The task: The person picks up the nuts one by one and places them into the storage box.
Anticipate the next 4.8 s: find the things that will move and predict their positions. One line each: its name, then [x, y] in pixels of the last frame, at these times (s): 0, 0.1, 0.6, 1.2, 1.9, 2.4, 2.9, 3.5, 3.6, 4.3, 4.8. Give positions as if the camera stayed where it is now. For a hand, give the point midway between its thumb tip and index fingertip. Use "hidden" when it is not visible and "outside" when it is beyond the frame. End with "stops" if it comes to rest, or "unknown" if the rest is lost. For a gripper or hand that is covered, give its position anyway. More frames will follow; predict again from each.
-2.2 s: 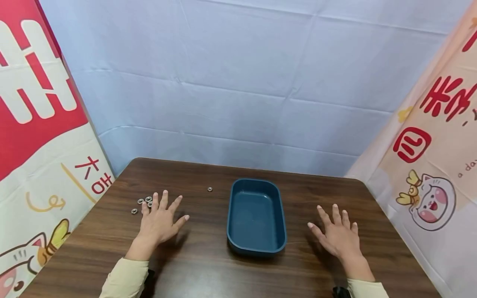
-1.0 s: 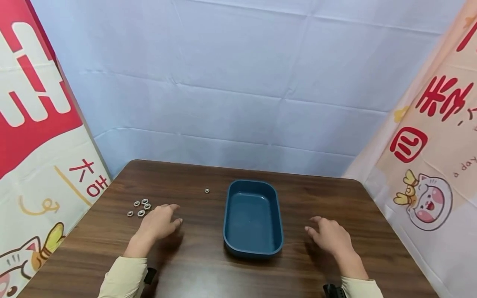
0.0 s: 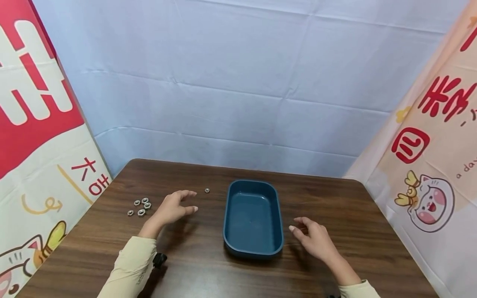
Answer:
left hand: [204, 201] [205, 200] [208, 194] [209, 186] [212, 185] [213, 185] [213, 187] [214, 190] [215, 190] [214, 185] [213, 185]
right hand: [296, 222] [295, 223] [289, 223] [286, 227] [285, 229] [285, 230] stops

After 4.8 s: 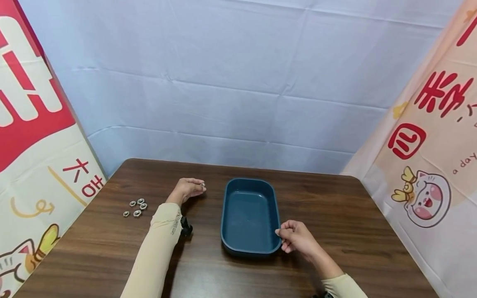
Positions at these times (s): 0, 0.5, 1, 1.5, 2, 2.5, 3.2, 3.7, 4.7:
silver metal nut: [203, 185] [213, 184] [227, 181] [239, 181] [250, 182] [257, 186] [263, 195] [262, 201] [261, 199]
left hand: [210, 185] [220, 184] [234, 182] [245, 181] [257, 182] [264, 186] [269, 194] [269, 199] [262, 199]

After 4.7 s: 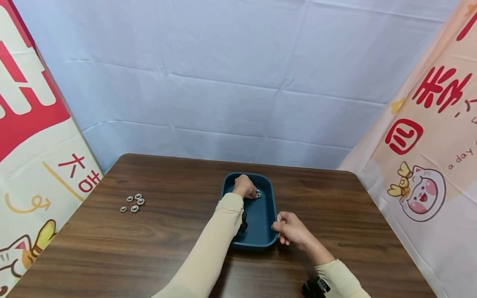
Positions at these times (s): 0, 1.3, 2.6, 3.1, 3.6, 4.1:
left hand: [260, 194] [260, 197] [242, 200] [226, 198] [208, 197] [192, 198]

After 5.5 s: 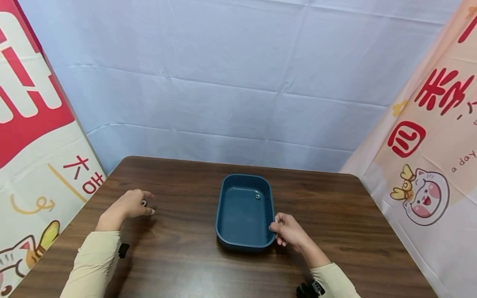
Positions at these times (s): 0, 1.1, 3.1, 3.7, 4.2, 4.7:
silver metal nut: hidden hidden [141, 199] [165, 190] [181, 186] [205, 184]
left hand: [160, 205] [139, 204] [151, 200] [173, 190] [189, 186] [212, 184]

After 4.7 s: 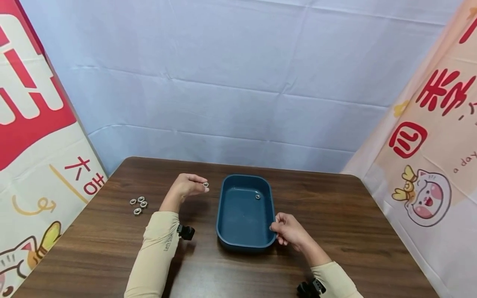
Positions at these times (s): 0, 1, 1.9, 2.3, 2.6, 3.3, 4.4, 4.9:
silver metal nut: [206, 185] [237, 179] [253, 187] [250, 192] stops
left hand: [213, 185] [244, 180] [259, 186] [255, 192] [255, 194] [256, 191] [257, 200] [244, 200]

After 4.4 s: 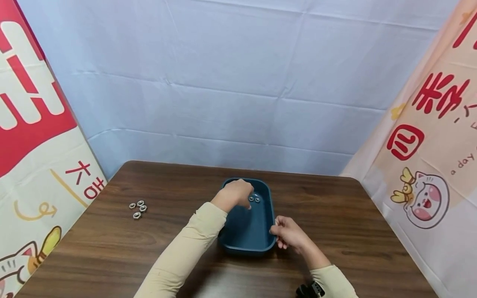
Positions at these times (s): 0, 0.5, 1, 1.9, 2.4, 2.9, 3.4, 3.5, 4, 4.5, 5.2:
left hand: [257, 203] [244, 203] [226, 206] [197, 212] [180, 213] [164, 216] [153, 214] [151, 213] [146, 216] [146, 216] [142, 215]

